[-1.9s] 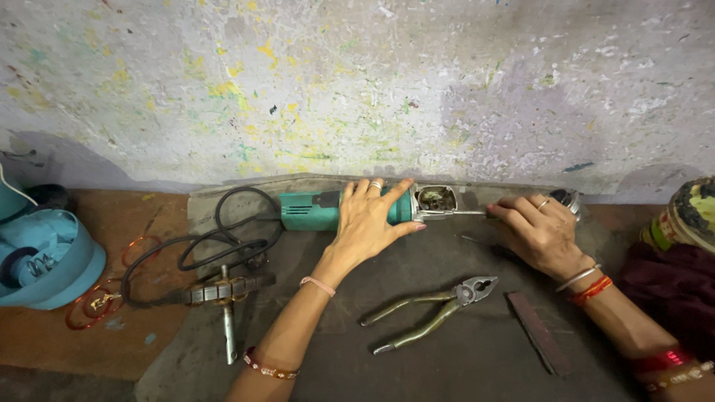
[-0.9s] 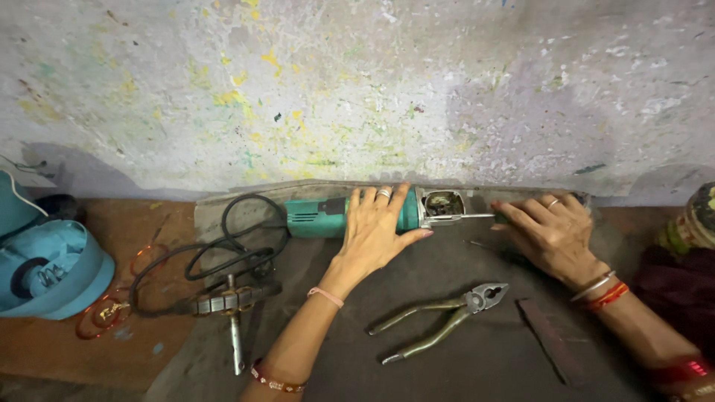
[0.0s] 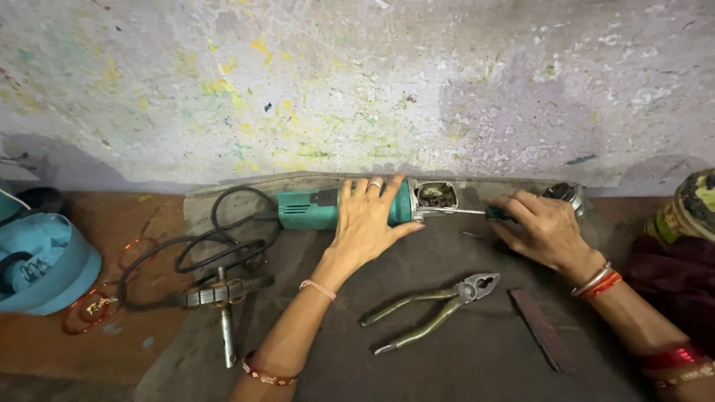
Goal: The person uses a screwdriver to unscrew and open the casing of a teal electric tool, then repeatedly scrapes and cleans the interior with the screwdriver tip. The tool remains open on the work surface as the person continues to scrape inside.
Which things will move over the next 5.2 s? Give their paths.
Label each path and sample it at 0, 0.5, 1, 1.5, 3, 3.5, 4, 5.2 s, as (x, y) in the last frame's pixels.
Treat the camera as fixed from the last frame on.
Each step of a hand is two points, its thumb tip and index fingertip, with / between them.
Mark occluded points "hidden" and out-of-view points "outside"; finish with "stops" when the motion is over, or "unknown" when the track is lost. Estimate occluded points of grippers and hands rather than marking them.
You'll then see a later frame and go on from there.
green-handled screwdriver: (486, 212) (447, 250) (489, 206) (485, 210) (483, 215) (454, 239) (485, 215) (483, 215)
right hand: (493, 222)/(493, 200) (454, 263)/(450, 233) (502, 216)/(494, 198) (491, 220)/(485, 205) (490, 228)/(482, 209) (461, 248)/(458, 234) (486, 224)/(486, 209) (493, 223)/(486, 208)

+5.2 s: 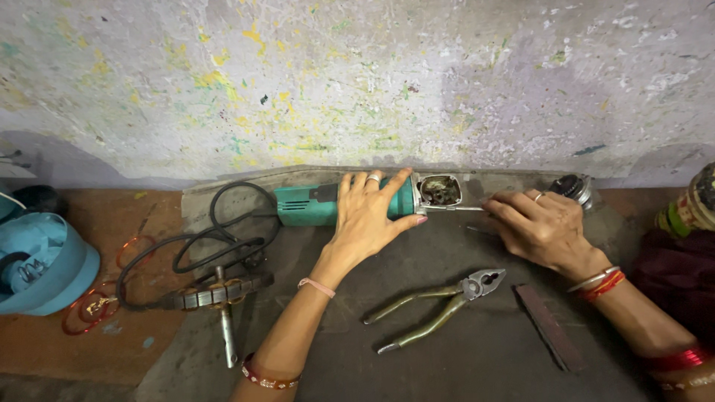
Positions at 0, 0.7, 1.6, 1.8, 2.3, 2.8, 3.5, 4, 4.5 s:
green-handled screwdriver: (485, 209) (484, 211) (488, 207) (487, 207) (484, 206) (488, 194) stops
right hand: (495, 216)/(488, 202) (487, 220)/(487, 204) (489, 215)/(496, 202) (489, 215)/(493, 203) (492, 220)/(487, 202) (503, 208)/(496, 186) (501, 205)/(490, 183) (508, 197)/(491, 180) (498, 203)/(496, 182)

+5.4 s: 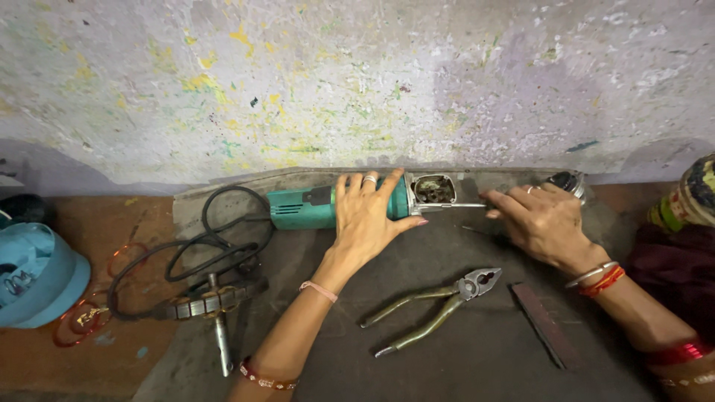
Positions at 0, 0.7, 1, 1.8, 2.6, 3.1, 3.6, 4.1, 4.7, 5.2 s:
left hand: (424, 222)/(397, 167) (422, 221)/(397, 167) (422, 221)/(397, 167) (422, 222)/(398, 168) (419, 225)/(398, 169) (421, 222)/(397, 169) (421, 221)/(399, 169) (395, 185)/(389, 152) (419, 218)/(402, 171) (419, 216)/(407, 172)
right hand: (495, 211)/(487, 191) (503, 198)/(501, 193) (500, 200)/(497, 191) (495, 210)/(497, 193) (494, 217)/(495, 198) (487, 218)/(496, 198) (489, 210)/(499, 190) (492, 205)/(493, 184) stops

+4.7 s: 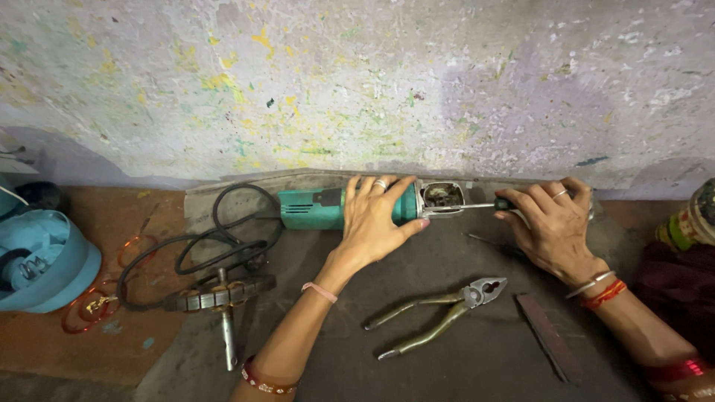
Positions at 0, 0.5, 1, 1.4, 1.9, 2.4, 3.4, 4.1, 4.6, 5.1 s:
green-handled screwdriver: (494, 204) (493, 205) (494, 206) (493, 206) (495, 207) (494, 208) (492, 213) (491, 216) (488, 222) (494, 213)
right hand: (497, 212)/(501, 191) (496, 212)/(501, 192) (498, 214)/(504, 192) (497, 213)/(503, 191) (497, 213)/(503, 193) (495, 216)/(501, 194) (494, 224)/(494, 198) (492, 229)/(492, 205) (490, 231)/(490, 212) (490, 221)/(498, 205)

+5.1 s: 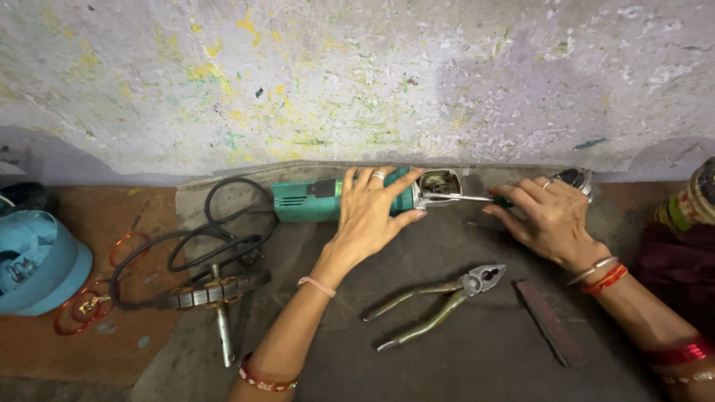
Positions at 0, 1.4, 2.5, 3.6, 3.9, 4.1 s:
green-handled screwdriver: (492, 200) (490, 201) (487, 197) (481, 245) (502, 209) (505, 206)
left hand: (422, 215)/(420, 169) (423, 215)/(419, 170) (423, 215)/(419, 169) (424, 215)/(420, 169) (426, 209)/(421, 168) (422, 199)/(415, 169)
right hand: (487, 209)/(495, 192) (488, 212)/(491, 193) (491, 208)/(487, 191) (487, 232)/(474, 220) (496, 210)/(502, 193) (498, 214)/(511, 186)

